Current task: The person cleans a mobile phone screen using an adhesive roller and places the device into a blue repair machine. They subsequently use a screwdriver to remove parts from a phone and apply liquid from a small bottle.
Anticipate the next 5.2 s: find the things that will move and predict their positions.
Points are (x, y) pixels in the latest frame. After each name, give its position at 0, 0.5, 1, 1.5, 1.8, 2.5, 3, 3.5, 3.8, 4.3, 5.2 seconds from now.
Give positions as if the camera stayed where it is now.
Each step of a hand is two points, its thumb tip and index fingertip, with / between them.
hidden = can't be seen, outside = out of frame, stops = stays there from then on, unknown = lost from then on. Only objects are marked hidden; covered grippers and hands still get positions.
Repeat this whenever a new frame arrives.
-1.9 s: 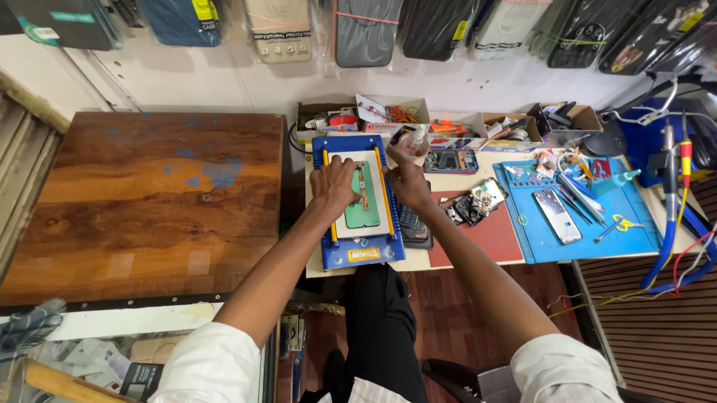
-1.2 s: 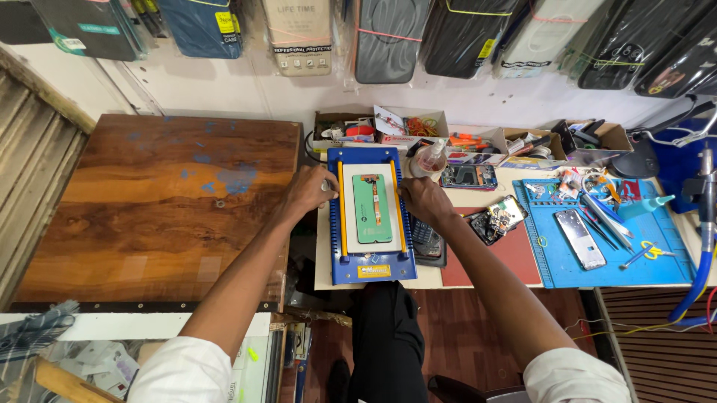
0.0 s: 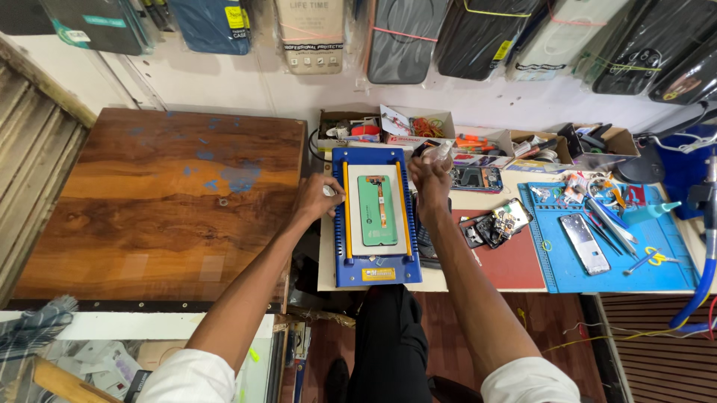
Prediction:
small cutting wire spool: (329, 190) (319, 196) (314, 196) (331, 185) (331, 190) (307, 205) (323, 193) (296, 217) (308, 209) (324, 200) (316, 213)
left hand: (343, 197)/(342, 195) (336, 203)/(334, 202) (332, 203)/(329, 202) (348, 193)/(344, 192) (348, 196)/(345, 196) (327, 210)/(324, 209) (341, 199)/(339, 199) (316, 222)/(312, 220) (328, 213)/(323, 212) (343, 206)/(339, 205) (335, 218)/(332, 216)
right hand: (428, 165)/(424, 162) (432, 170)/(423, 164) (434, 196)/(433, 203) (446, 220)/(444, 230) (467, 172)/(461, 177) (420, 202)/(420, 207) (432, 221)/(435, 227) (408, 196)/(411, 201) (420, 204)/(422, 210) (431, 226)/(434, 234) (421, 211)/(424, 219)

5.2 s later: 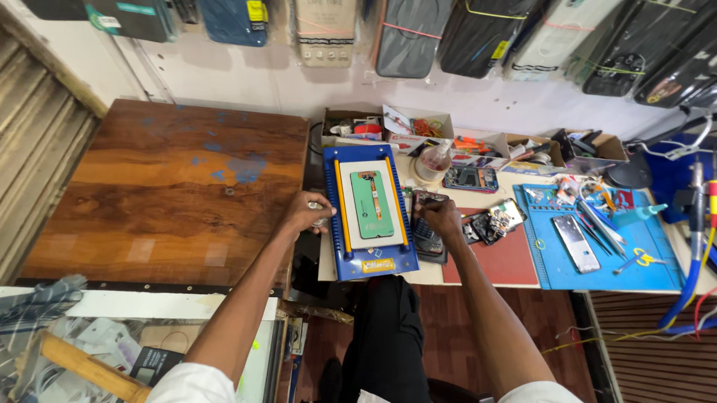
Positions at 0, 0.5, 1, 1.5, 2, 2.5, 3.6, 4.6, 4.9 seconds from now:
small cutting wire spool: (315, 206) (324, 198) (321, 197) (330, 183) (321, 200) (304, 216) (312, 218) (323, 203) (308, 227)
left hand: (334, 211)/(330, 210) (342, 203)/(337, 202) (340, 201)/(335, 201) (345, 188)/(343, 188) (339, 205)/(336, 205) (323, 221)/(319, 220) (333, 222)/(329, 223) (342, 207)/(338, 208) (325, 233)/(323, 234)
right hand: (417, 207)/(420, 215) (423, 212)/(425, 219) (423, 212)/(424, 222) (429, 223)/(429, 234) (423, 211)/(424, 220) (409, 198)/(411, 203) (418, 205)/(421, 211) (426, 219)/(431, 226) (406, 203)/(409, 207)

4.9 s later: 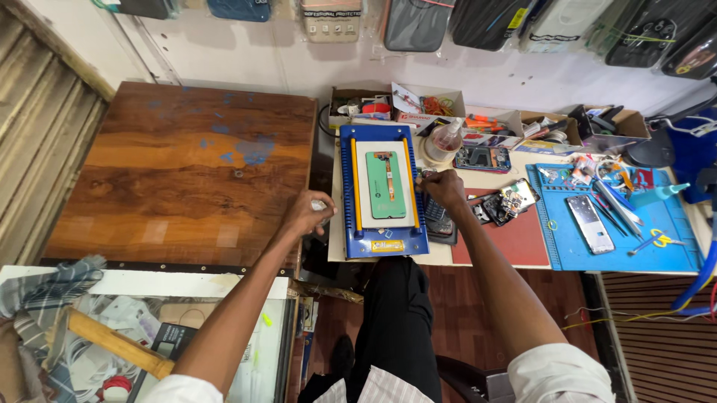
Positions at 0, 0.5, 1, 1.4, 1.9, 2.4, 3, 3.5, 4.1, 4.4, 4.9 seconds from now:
blue screen separator machine: (383, 190) (383, 190) (381, 189) (367, 193) stops
green-backed phone screen: (385, 185) (385, 185) (384, 184) (369, 187) (372, 190) (375, 188) (374, 185) (370, 188) (369, 188) (372, 190) (371, 184)
small cutting wire spool: (318, 205) (323, 184) (335, 177) (320, 202) (315, 227) (315, 205) (332, 178) (331, 211) (316, 226) (318, 226) (311, 205)
left hand: (335, 211)/(332, 211) (342, 190)/(339, 188) (353, 181)/(351, 182) (338, 203)/(335, 203) (332, 228)/(328, 229) (332, 209)/(327, 210) (348, 182)/(344, 182) (342, 210)/(342, 210) (331, 224)/(327, 225) (331, 227)/(326, 228) (323, 205)/(320, 204)
right hand: (417, 181)/(420, 186) (430, 194)/(432, 202) (438, 210)/(441, 217) (415, 195)/(418, 198) (400, 180)/(407, 184) (413, 192)/(415, 197) (431, 216)/(433, 225) (414, 198)/(417, 203) (403, 186)/(408, 189) (405, 186)/(408, 190) (407, 191)/(411, 195)

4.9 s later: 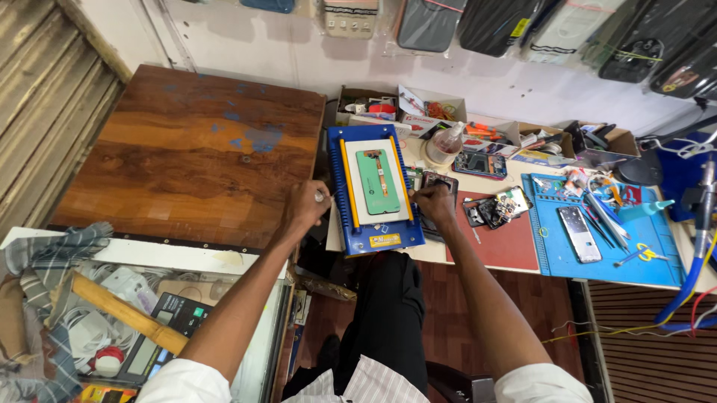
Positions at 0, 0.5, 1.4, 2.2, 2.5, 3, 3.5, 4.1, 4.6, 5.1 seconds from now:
small cutting wire spool: (319, 197) (317, 195) (313, 189) (322, 177) (321, 180) (306, 212) (320, 183) (327, 184) (311, 191) (325, 168)
left hand: (331, 198)/(328, 197) (332, 197)/(328, 198) (326, 192)/(323, 194) (333, 179)/(330, 179) (334, 183)/(332, 182) (318, 213)/(315, 215) (333, 189)/(331, 188) (339, 188)/(338, 188) (326, 196)/(323, 195) (336, 177)/(332, 174)
right hand: (411, 193)/(414, 197) (408, 192)/(412, 196) (395, 197)/(399, 202) (411, 213)/(414, 221) (409, 208)/(411, 214) (396, 191)/(398, 199) (411, 217)/(413, 228) (437, 153)/(438, 143) (399, 181)/(402, 185) (415, 198)/(411, 201)

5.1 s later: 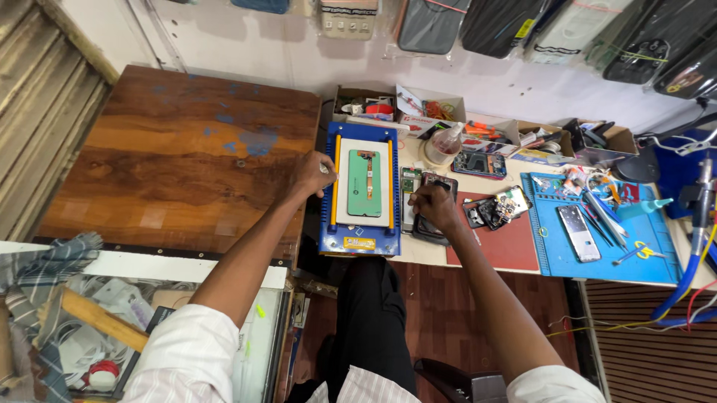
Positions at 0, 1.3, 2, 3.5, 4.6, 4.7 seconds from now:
small cutting wire spool: (324, 168) (304, 180) (334, 161) (300, 185) (300, 205) (283, 191)
left hand: (336, 177)/(332, 174) (321, 186)/(318, 185) (347, 169)/(345, 165) (317, 193)/(315, 190) (307, 208)/(304, 203) (301, 195)/(295, 194)
right hand: (418, 197)/(413, 200) (438, 147)/(430, 147) (430, 195)/(426, 191) (393, 180)/(397, 181) (398, 188)/(399, 188) (401, 188)/(403, 192)

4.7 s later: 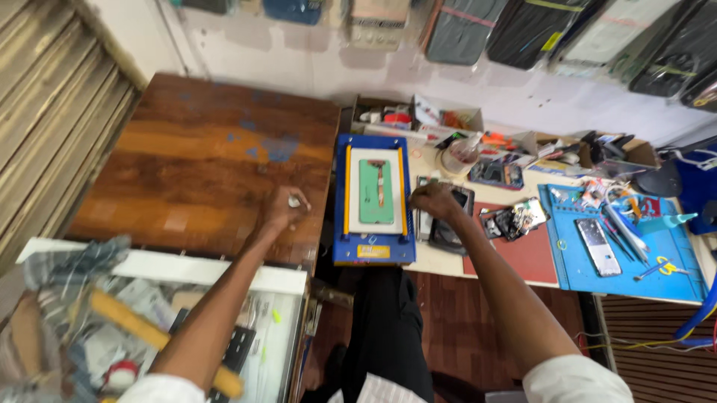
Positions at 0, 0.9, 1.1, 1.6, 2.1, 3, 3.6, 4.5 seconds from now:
blue screen separator machine: (375, 198) (375, 198) (375, 198) (375, 198) (372, 203) (383, 199) (389, 194) (394, 195)
green-backed phone screen: (375, 191) (375, 191) (375, 191) (375, 191) (375, 195) (386, 192) (393, 188) (398, 188)
small cutting wire spool: (295, 201) (351, 193) (360, 193) (325, 186) (329, 196) (336, 211) hidden hidden
left hand: (313, 206)/(306, 205) (367, 179)/(371, 183) (369, 168)/(379, 184) (346, 194)/(342, 193) (341, 210)/(332, 195) (350, 201)/(344, 196) (361, 203)/(354, 191) (368, 201)/(366, 195)
right hand: (409, 199)/(411, 204) (435, 206)/(432, 184) (411, 197)/(413, 164) (420, 212)/(416, 196) (401, 272)/(408, 247) (422, 204)/(422, 221) (422, 213)/(426, 210) (424, 214)/(429, 210)

